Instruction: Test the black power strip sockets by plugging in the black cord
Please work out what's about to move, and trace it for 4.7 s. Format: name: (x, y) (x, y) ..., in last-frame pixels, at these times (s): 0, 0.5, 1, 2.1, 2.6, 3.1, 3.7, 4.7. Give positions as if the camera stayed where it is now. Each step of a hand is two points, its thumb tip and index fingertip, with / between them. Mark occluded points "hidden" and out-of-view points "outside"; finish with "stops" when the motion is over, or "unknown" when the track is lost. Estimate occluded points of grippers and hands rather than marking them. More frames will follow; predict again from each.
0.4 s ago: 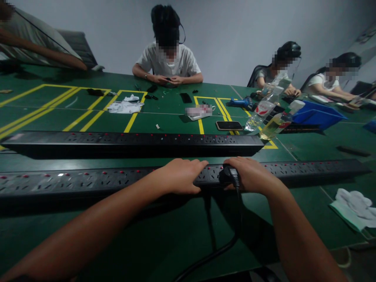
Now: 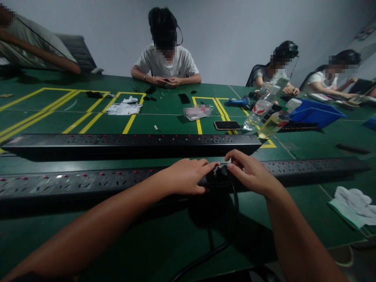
long black power strip: (203, 177) (202, 177) (204, 177) (195, 179) stops
black power cord with plug: (237, 215) (238, 214) (235, 215) (223, 217) stops
left hand: (207, 190)/(218, 164) (207, 188)/(217, 168) (209, 188)/(218, 164) (204, 172)/(211, 168) (206, 169)/(203, 170) (206, 169)/(204, 169) (206, 169)/(205, 169) (201, 165)/(214, 157)
right hand: (229, 166)/(225, 162) (221, 167)/(223, 166) (218, 166)/(219, 166) (209, 167)/(211, 171) (213, 166)/(212, 170) stops

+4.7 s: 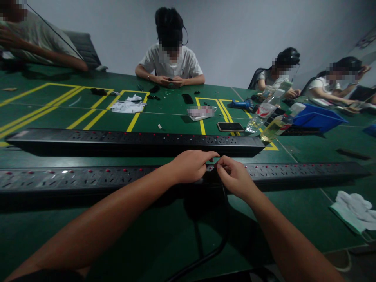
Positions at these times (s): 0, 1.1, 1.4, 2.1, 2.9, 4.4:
long black power strip: (199, 179) (197, 178) (195, 178) (195, 179) (196, 177) (208, 178)
black power cord with plug: (227, 216) (226, 219) (219, 219) (209, 219) (209, 219) (234, 215)
left hand: (206, 165)/(219, 157) (199, 163)/(217, 156) (204, 162)/(215, 151) (198, 159)/(209, 148) (195, 165)/(197, 167) (214, 175)/(217, 172)
right hand: (218, 166)/(217, 170) (209, 171)/(208, 169) (205, 168)/(204, 170) (203, 171)/(204, 172) (208, 185)/(207, 165) (225, 170)/(223, 164)

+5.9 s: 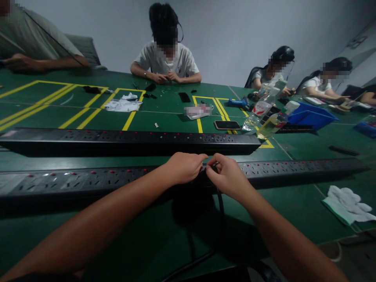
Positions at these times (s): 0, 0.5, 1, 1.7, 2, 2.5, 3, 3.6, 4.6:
black power cord with plug: (222, 215) (217, 215) (217, 215) (217, 215) (217, 215) (217, 215) (218, 216) (217, 217) (198, 216)
left hand: (204, 166)/(207, 160) (202, 166)/(202, 165) (203, 165)/(199, 166) (204, 164)/(198, 167) (204, 165)/(198, 168) (204, 165)/(198, 168) (203, 166)/(199, 168) (200, 163)/(195, 166) (191, 160)/(191, 157)
right hand: (208, 167)/(209, 169) (207, 168)/(206, 169) (210, 167)/(207, 170) (210, 167)/(206, 169) (210, 167)/(206, 169) (210, 167)/(205, 169) (206, 171)/(204, 169) (199, 172)/(198, 171) (191, 170)/(191, 173)

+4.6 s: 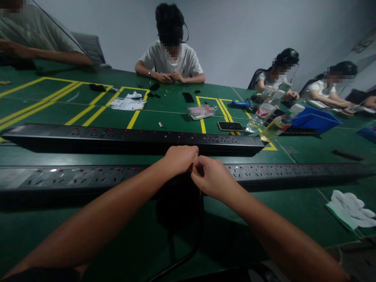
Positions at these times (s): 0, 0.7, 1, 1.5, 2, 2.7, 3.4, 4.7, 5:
long black power strip: (197, 177) (196, 177) (198, 177) (202, 177) (207, 179) (208, 178) (206, 178) (201, 180) (201, 180)
black power cord with plug: (202, 216) (202, 218) (202, 218) (215, 218) (224, 220) (225, 217) (238, 217) (208, 222) (208, 222)
left hand: (194, 160)/(195, 158) (196, 156)/(194, 157) (196, 154)/(194, 157) (199, 163)/(194, 166) (200, 167)/(195, 170) (210, 169)/(204, 171) (214, 169)/(203, 172) (196, 167)/(195, 166) (198, 165)/(194, 167)
right hand: (195, 170)/(195, 173) (202, 174)/(198, 168) (206, 185)/(206, 162) (217, 185)/(213, 166) (219, 186)/(212, 168) (212, 175)/(215, 174) (220, 164)/(225, 163) (200, 173)/(201, 174) (200, 172)/(201, 173)

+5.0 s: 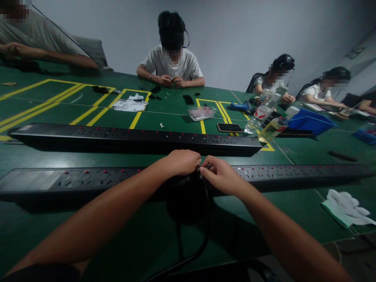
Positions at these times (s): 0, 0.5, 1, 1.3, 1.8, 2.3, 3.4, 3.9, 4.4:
black power cord with plug: (209, 217) (208, 215) (209, 215) (209, 215) (216, 217) (203, 217) (193, 217) stops
left hand: (199, 164)/(195, 166) (201, 167)/(199, 173) (201, 167)/(200, 174) (202, 168)/(199, 173) (200, 169)/(198, 172) (190, 158)/(185, 162) (186, 164)/(185, 164) (187, 166)/(186, 165) (180, 166)/(185, 172)
right hand: (201, 170)/(202, 171) (209, 168)/(207, 172) (208, 169)/(207, 173) (208, 169)/(207, 172) (202, 170)/(206, 171) (190, 168)/(191, 170) (188, 172)/(189, 172) (186, 169)/(186, 169) (186, 169)/(187, 171)

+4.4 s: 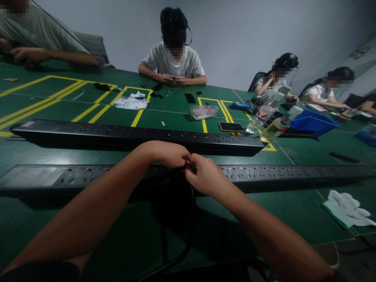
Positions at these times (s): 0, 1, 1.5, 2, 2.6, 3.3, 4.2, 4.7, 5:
long black power strip: (201, 177) (202, 177) (203, 177) (210, 178) (216, 180) (211, 179) stops
black power cord with plug: (193, 217) (193, 216) (194, 215) (206, 217) (211, 218) (212, 217) (200, 217) (195, 218) (195, 219)
right hand: (188, 168)/(188, 170) (191, 172)/(186, 169) (206, 187)/(203, 163) (214, 188)/(211, 165) (213, 188)/(210, 166) (205, 175)/(206, 175) (194, 171)/(193, 170) (190, 173)/(189, 171) (190, 173)/(189, 171)

